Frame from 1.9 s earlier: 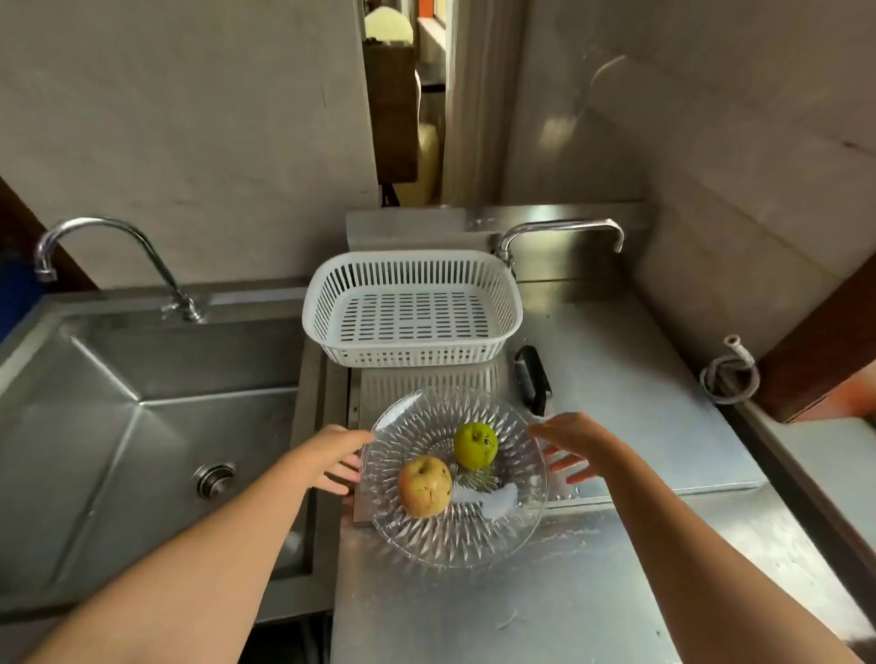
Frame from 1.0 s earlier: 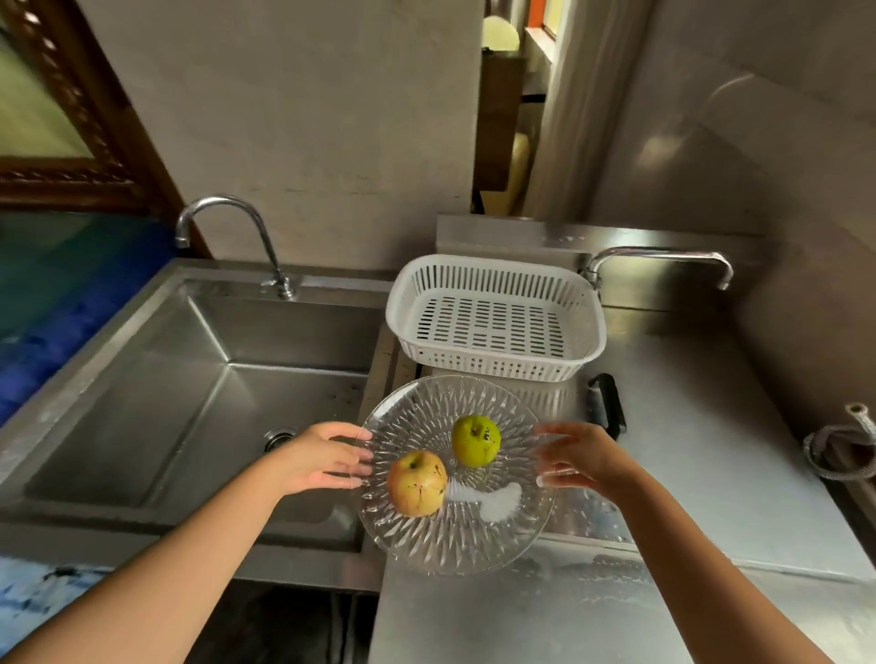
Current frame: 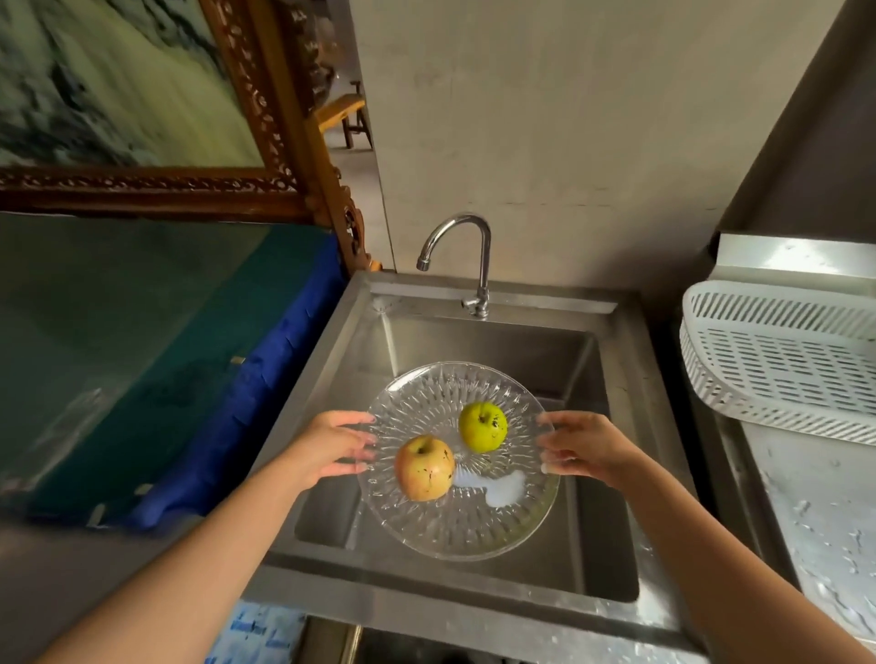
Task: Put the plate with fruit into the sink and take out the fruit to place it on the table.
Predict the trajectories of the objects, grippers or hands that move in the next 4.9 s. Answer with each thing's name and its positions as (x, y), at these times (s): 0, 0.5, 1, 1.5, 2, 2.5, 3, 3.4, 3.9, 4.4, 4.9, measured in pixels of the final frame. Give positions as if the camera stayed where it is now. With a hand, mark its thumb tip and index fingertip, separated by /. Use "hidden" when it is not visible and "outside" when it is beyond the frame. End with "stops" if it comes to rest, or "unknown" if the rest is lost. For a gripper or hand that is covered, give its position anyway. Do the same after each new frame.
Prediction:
clear glass plate: (458, 460) (457, 444) (464, 477) stops
red-yellow apple: (424, 468) (432, 445) (442, 476) (446, 481) (448, 468) (444, 463) (400, 383) (244, 331) (145, 376) (148, 380) (140, 370)
green apple: (482, 426) (474, 423) (477, 463) (479, 469) (477, 461) (476, 460) (441, 388) (319, 322) (206, 355) (210, 363) (188, 366)
left hand: (365, 442)/(377, 419) (387, 426)/(397, 413) (412, 456)/(416, 447) (416, 463)/(419, 454) (444, 488)/(457, 449) (449, 479)/(447, 452) (403, 395)/(389, 373) (246, 350)/(227, 322) (162, 385)/(140, 367) (161, 390)/(131, 376) (226, 372)/(210, 358)
right hand: (541, 446)/(532, 426) (522, 433)/(513, 415) (510, 469)/(507, 457) (512, 474)/(511, 464) (480, 474)/(481, 439) (473, 467)/(481, 446) (431, 394)/(438, 375) (299, 333)/(303, 311) (184, 358)/(200, 341) (185, 369)/(205, 346) (262, 359)/(275, 340)

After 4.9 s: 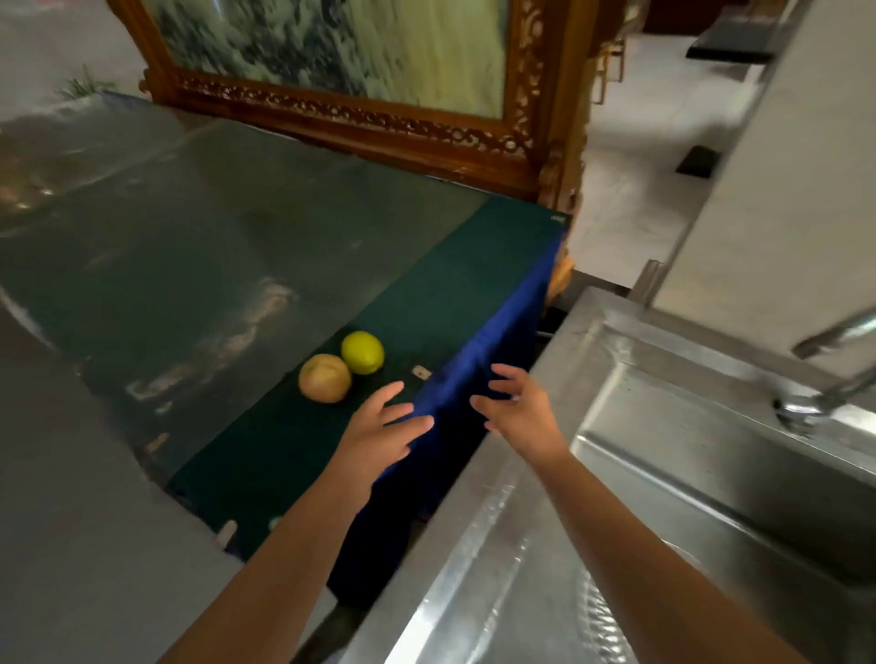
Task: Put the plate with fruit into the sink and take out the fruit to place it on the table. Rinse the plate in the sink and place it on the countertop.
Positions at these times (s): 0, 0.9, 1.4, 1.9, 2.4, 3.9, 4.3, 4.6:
clear glass plate: (623, 609) (654, 631) (656, 614) (661, 520) (696, 512) (661, 482) (678, 493) (691, 500)
left hand: (428, 419)/(406, 381) (623, 613)/(603, 583) (611, 596)/(610, 567) (623, 526)/(617, 497) (647, 514)/(633, 483) (623, 485)/(617, 470) (627, 490)/(628, 477) (635, 497)/(631, 480)
right hand: (470, 403)/(488, 375) outside/(761, 654) outside/(762, 630) (855, 475)/(819, 473) (844, 448)/(828, 454) (817, 383)/(804, 401) (809, 426)/(804, 454) (812, 533)/(799, 499)

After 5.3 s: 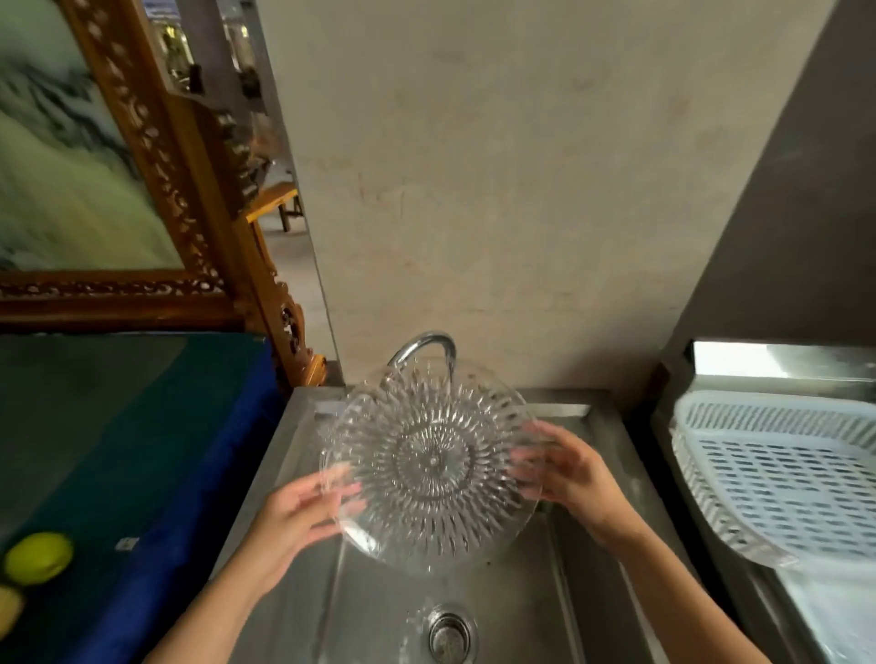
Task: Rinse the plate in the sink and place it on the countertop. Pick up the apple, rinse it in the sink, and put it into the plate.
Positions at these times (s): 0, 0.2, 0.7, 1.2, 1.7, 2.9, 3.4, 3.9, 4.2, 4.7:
clear glass plate: (433, 463) (461, 415) (565, 475) outside outside outside outside hidden hidden hidden
left hand: (344, 493)/(350, 462) (345, 442)/(358, 404) (420, 455)/(437, 412) (749, 528)/(760, 490) outside/(859, 641) outside/(861, 612) (632, 557)/(608, 518) (193, 647)/(169, 617) outside outside
right hand: (532, 473)/(523, 432) (583, 454)/(593, 405) (697, 548)/(711, 477) outside outside outside (773, 615)/(747, 566) (362, 595)/(351, 555) (190, 615)/(203, 578) outside/(47, 591)

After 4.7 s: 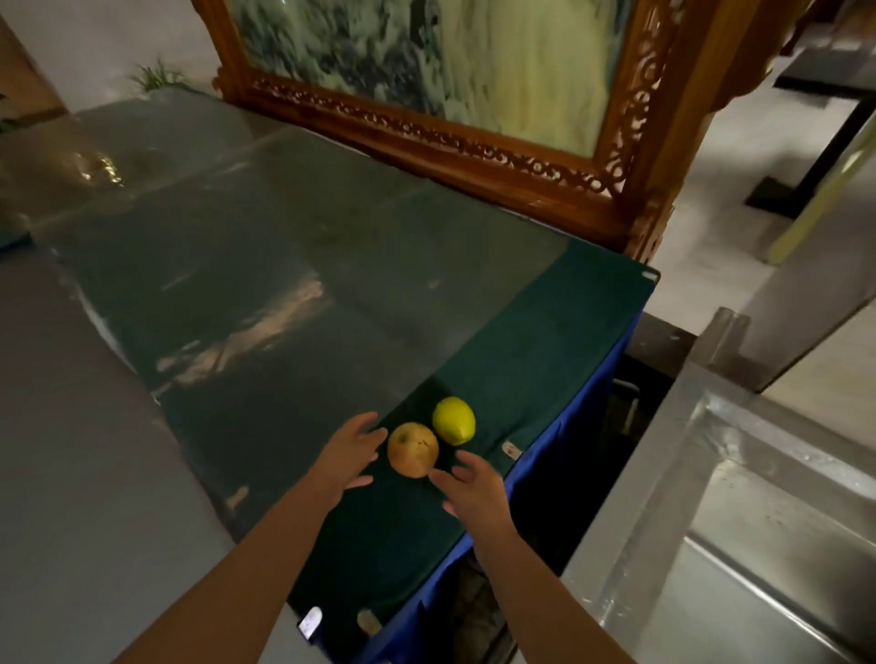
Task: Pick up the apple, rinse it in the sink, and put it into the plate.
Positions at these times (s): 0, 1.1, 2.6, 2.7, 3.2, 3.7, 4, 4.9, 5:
red-yellow apple: (412, 449) (821, 642) outside outside outside outside outside outside hidden
left hand: (383, 427)/(375, 413) (810, 662)/(806, 605) outside outside outside outside outside outside unknown
right hand: (425, 471)/(452, 457) outside/(844, 626) outside outside outside outside outside outside unknown

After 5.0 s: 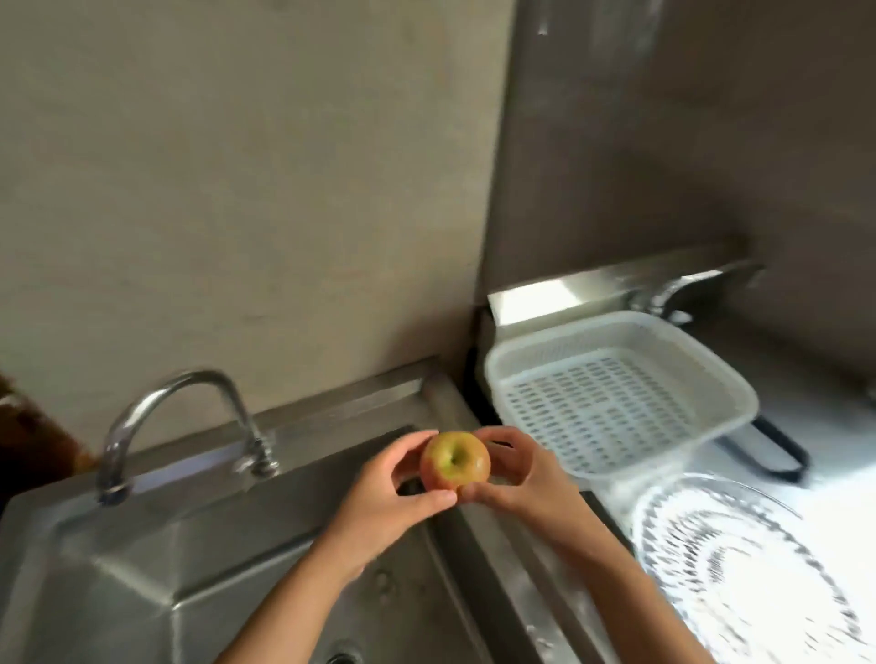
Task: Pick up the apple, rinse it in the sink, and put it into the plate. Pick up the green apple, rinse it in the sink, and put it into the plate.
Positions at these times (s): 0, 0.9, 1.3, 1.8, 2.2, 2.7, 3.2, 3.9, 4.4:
red-yellow apple: (454, 464) (791, 563) (786, 571) (796, 592) (796, 592) hidden hidden hidden hidden
green apple: outside outside outside outside outside outside outside outside (156, 578)
left hand: (457, 508)/(444, 441) (775, 595)/(773, 528) (768, 601)/(763, 533) (736, 553)/(714, 482) (469, 504)/(452, 442) outside outside outside (166, 590)/(159, 562)
right hand: (461, 503)/(468, 449) (783, 595)/(800, 555) (777, 602)/(792, 559) (782, 575)/(793, 523) (500, 505)/(503, 453) outside outside outside (269, 498)/(257, 496)

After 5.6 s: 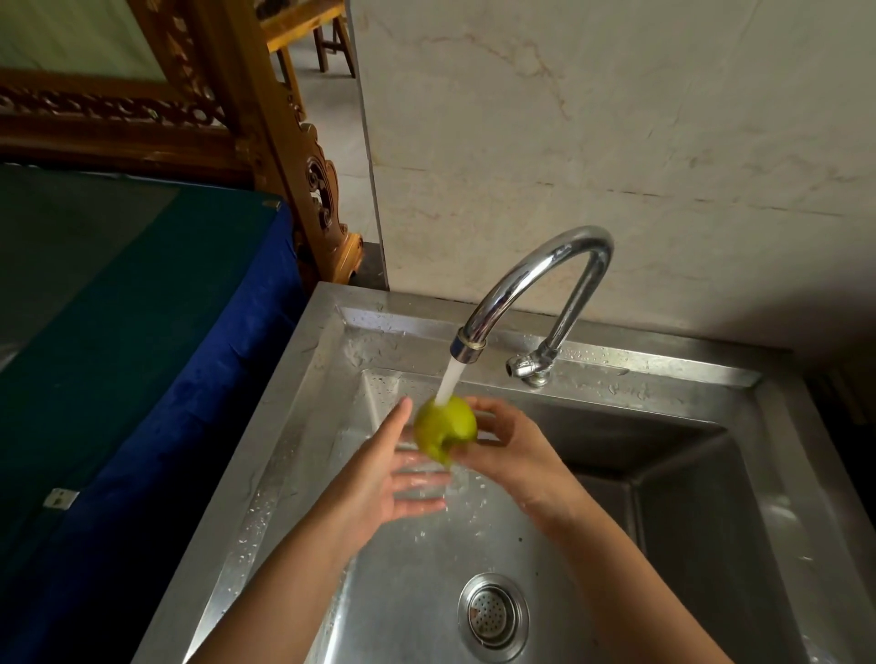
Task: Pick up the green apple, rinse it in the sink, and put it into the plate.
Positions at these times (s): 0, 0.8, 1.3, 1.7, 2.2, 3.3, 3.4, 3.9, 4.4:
green apple: (445, 429) (443, 430) (436, 428) (444, 442) (588, 542) hidden hidden outside outside
left hand: (422, 401)/(441, 421) (444, 423)/(438, 401) (427, 418)/(432, 412) (437, 433)/(438, 423) (575, 573)/(561, 487) unknown
right hand: (445, 457)/(446, 410) (483, 390)/(483, 377) (522, 374)/(526, 389) (477, 449)/(493, 397) (609, 573)/(615, 507) unknown

